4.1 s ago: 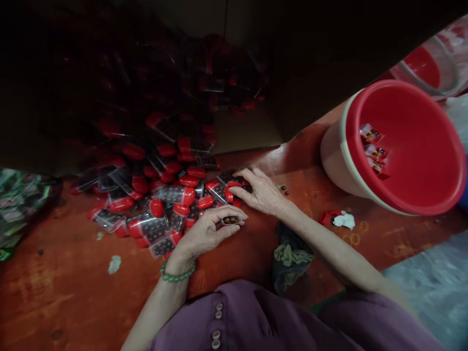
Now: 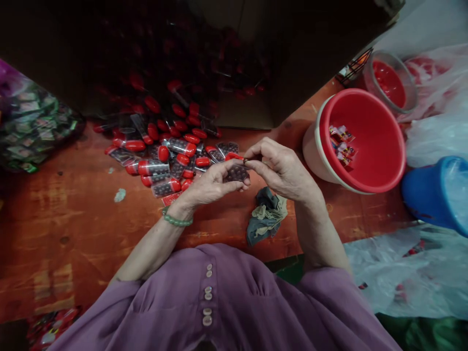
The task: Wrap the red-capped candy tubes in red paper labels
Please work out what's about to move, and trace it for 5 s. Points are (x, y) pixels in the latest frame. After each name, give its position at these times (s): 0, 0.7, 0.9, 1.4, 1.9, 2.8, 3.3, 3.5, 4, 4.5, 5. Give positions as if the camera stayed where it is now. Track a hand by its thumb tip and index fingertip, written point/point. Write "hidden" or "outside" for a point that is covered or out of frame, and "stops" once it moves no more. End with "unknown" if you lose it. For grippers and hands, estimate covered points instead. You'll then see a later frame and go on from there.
clear candy tube: (235, 173) (233, 174) (228, 170) (224, 165) (222, 163) (214, 161) (212, 160) (212, 159) (210, 164) (211, 169) (214, 167)
left hand: (250, 186)/(250, 174) (242, 183)/(248, 173) (237, 178)/(244, 170) (235, 175)/(240, 169) (232, 170)/(236, 167) (229, 171)/(227, 168) (221, 169)/(224, 167) (219, 169)/(226, 164) (221, 181)/(226, 172) (218, 185)/(225, 176) (216, 183)/(231, 163)
right hand: (247, 162)/(245, 165) (237, 152)/(238, 153) (236, 152)/(239, 152) (227, 155)/(231, 156) (220, 148)/(224, 151) (219, 157)/(218, 159) (218, 154)/(210, 151) (220, 152)/(213, 150) (215, 153)/(209, 155) (212, 164)/(210, 161) (255, 161)/(255, 162)

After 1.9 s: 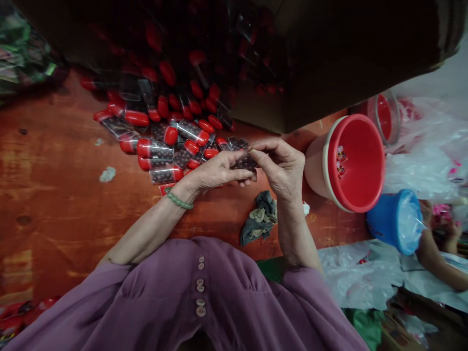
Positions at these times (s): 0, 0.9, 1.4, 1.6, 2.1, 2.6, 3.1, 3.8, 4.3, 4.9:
clear candy tube: (245, 164) (238, 161) (238, 159) (238, 158) (233, 163) (233, 167) (234, 165) (231, 161) (221, 179) (214, 182)
left hand: (259, 175)/(257, 170) (254, 175)/(250, 170) (250, 173)/(248, 169) (247, 172)/(250, 166) (245, 185)/(247, 174) (240, 188)/(245, 178) (235, 184)/(251, 165) (244, 171)/(248, 159) (233, 187)/(237, 176) (223, 190)/(226, 180)
right hand: (252, 149)/(252, 152) (248, 158)/(242, 158) (251, 156)/(236, 148) (255, 154)/(241, 148) (244, 152)/(232, 152) (237, 164)/(232, 158) (264, 164)/(264, 164) (269, 171)/(268, 172) (252, 198)/(254, 200) (239, 197)/(233, 193)

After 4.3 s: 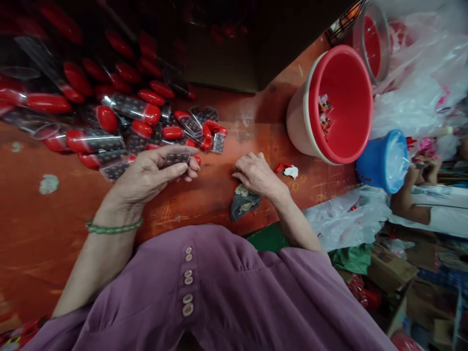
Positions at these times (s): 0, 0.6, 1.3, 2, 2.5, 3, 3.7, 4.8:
clear candy tube: (178, 160) (175, 165) (164, 180) (160, 181) (161, 180) (153, 180) (138, 168) (139, 202)
red tube cap: hidden hidden hidden hidden hidden hidden (175, 127) (136, 192)
left hand: (193, 166)/(199, 153) (187, 173)/(193, 160) (176, 183)/(182, 169) (168, 183)/(180, 172) (167, 183)/(179, 173) (161, 184)/(173, 171) (150, 163)/(154, 154) (167, 207)/(159, 210)
right hand: (233, 174)/(236, 175) (218, 176)/(211, 173) (219, 166)/(217, 167) (243, 125)/(246, 130) (240, 126)/(247, 129) (218, 44)/(218, 38) (172, 120)/(161, 118) (132, 200)/(126, 187)

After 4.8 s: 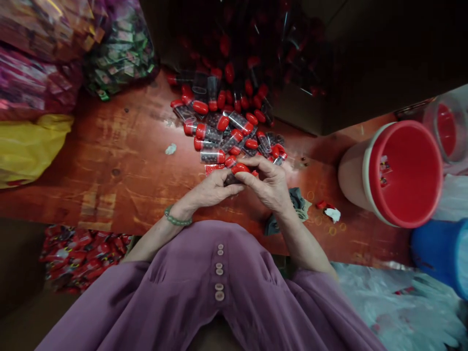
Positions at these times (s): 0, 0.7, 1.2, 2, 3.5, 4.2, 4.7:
clear candy tube: (234, 177) (236, 184) (231, 171) (219, 184) (245, 204) (245, 205) (233, 209)
red tube cap: (241, 170) (241, 178) (235, 165) hidden (250, 195) (247, 195) (229, 203)
red printed label sleeve: (214, 169) (214, 169) (214, 169) (214, 169) (214, 169) (206, 182) (201, 195)
left hand: (249, 188)/(237, 190) (245, 195)/(239, 195) (250, 175)/(236, 188) (216, 151)/(230, 171) unknown
right hand: (237, 173)/(236, 164) (236, 182)/(236, 179) (227, 187)/(232, 151) (216, 187)/(212, 160) (244, 195)/(240, 189) (243, 199)/(242, 188) (231, 204)/(229, 201)

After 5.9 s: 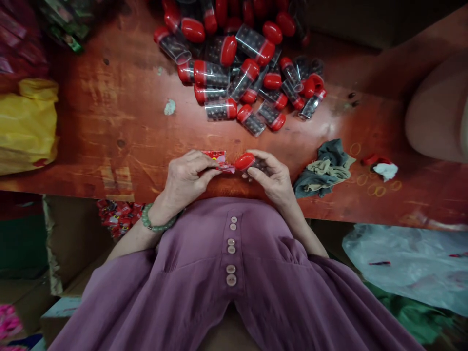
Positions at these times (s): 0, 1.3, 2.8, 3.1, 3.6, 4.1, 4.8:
clear candy tube: (252, 167) (241, 179) (243, 171) (237, 144) (222, 135) (226, 126) (221, 123)
red tube cap: (244, 161) (231, 179) (227, 174) hidden hidden hidden hidden
red printed label sleeve: (224, 168) (224, 181) (227, 174) (205, 138) (190, 121) (200, 113) (200, 110)
left hand: (221, 169)/(221, 168) (235, 183)/(235, 187) (237, 181)/(233, 177) (205, 148)/(208, 128) (208, 123)/(209, 127) (218, 117)/(214, 114) (215, 115)/(220, 123)
right hand: (246, 169)/(244, 153) (238, 185)/(230, 182) (239, 176)/(235, 168) (234, 147)/(236, 138) (219, 143)/(223, 137) (218, 135)/(218, 126) (213, 131)/(214, 126)

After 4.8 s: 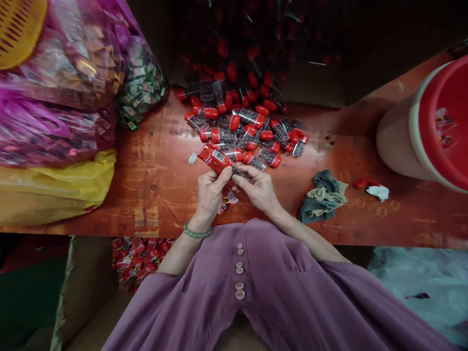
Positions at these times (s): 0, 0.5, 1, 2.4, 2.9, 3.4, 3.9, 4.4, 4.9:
clear candy tube: (235, 171) (232, 170) (228, 173) (215, 181) (219, 189) (135, 272) hidden hidden hidden
red tube cap: hidden hidden hidden hidden (210, 187) (133, 269) hidden hidden hidden
red printed label sleeve: (216, 159) (214, 159) (215, 169) (212, 180) (218, 188) (135, 272) hidden hidden hidden
red-capped candy tube: (255, 162) (255, 162) (255, 162) (255, 162) (255, 162) (255, 162) (255, 162) (254, 159) (267, 167)
left hand: (233, 168)/(234, 170) (228, 164)/(231, 163) (224, 165)/(229, 165) (217, 187)/(225, 185) (225, 193)/(233, 187) (148, 270)/(142, 260) (228, 209)/(230, 197) (230, 201)/(230, 203) (228, 197)/(230, 199)
right hand: (231, 177)/(229, 172) (231, 175)/(226, 170) (232, 179)/(235, 170) (226, 193)/(231, 182) (226, 199)/(236, 190) (236, 210)/(231, 195) (234, 205)/(228, 203) (247, 172)/(251, 163) (267, 167)/(262, 155)

